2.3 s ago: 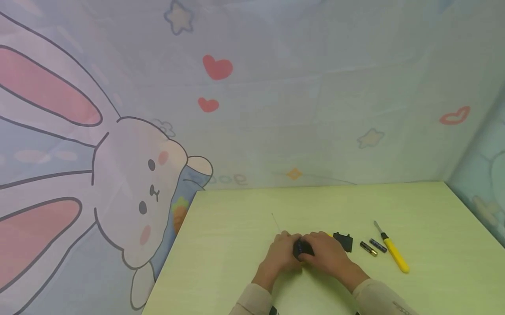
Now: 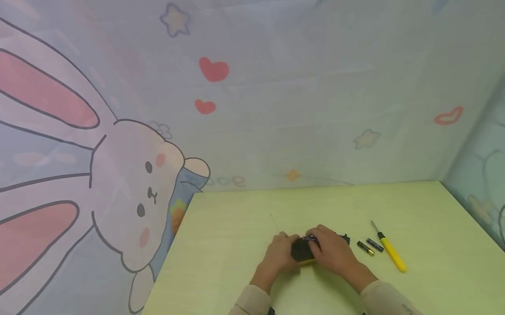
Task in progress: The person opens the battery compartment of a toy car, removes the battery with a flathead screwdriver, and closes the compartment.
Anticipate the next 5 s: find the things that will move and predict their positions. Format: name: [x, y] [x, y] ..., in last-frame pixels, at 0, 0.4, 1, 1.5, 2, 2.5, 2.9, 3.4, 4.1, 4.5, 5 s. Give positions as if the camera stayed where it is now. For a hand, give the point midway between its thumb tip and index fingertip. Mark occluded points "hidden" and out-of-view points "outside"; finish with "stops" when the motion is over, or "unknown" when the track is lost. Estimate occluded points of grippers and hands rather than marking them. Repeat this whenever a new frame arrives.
black battery cover: [346, 240] [346, 240] [346, 240] [346, 240] [346, 240] [346, 240] [346, 240] [346, 240] [341, 237] [339, 235] [338, 234]
dark blue battery: [310, 238] [321, 241] [343, 241] [355, 247] [356, 250] [358, 252] [359, 252] [358, 251] hidden hidden hidden
right hand: [303, 235] [313, 238] [332, 237] [344, 243] [347, 246] [349, 248] [349, 249] [346, 243] [333, 234] [328, 229] [328, 230]

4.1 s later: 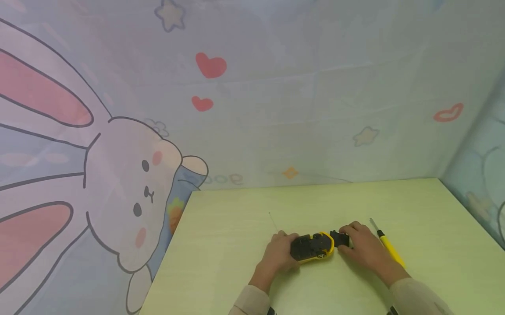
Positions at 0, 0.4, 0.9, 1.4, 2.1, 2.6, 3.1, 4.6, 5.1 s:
black battery cover: [340, 239] [339, 236] [337, 235] [338, 234] [341, 230] [334, 227] [326, 224] [305, 242] [304, 243]
right hand: [332, 235] [328, 229] [327, 230] [329, 229] [331, 221] [325, 218] [317, 216] [299, 232] [300, 232]

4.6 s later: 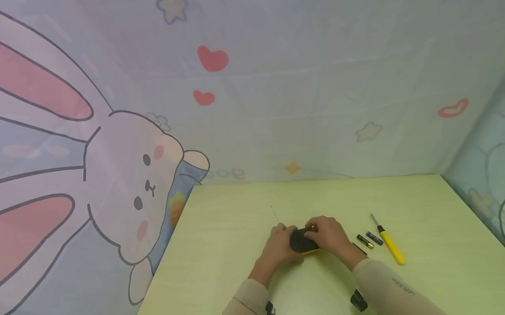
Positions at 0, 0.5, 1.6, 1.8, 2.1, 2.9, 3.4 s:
right hand: [300, 227] [301, 226] [300, 225] [299, 227] [301, 232] [304, 241] [303, 242]

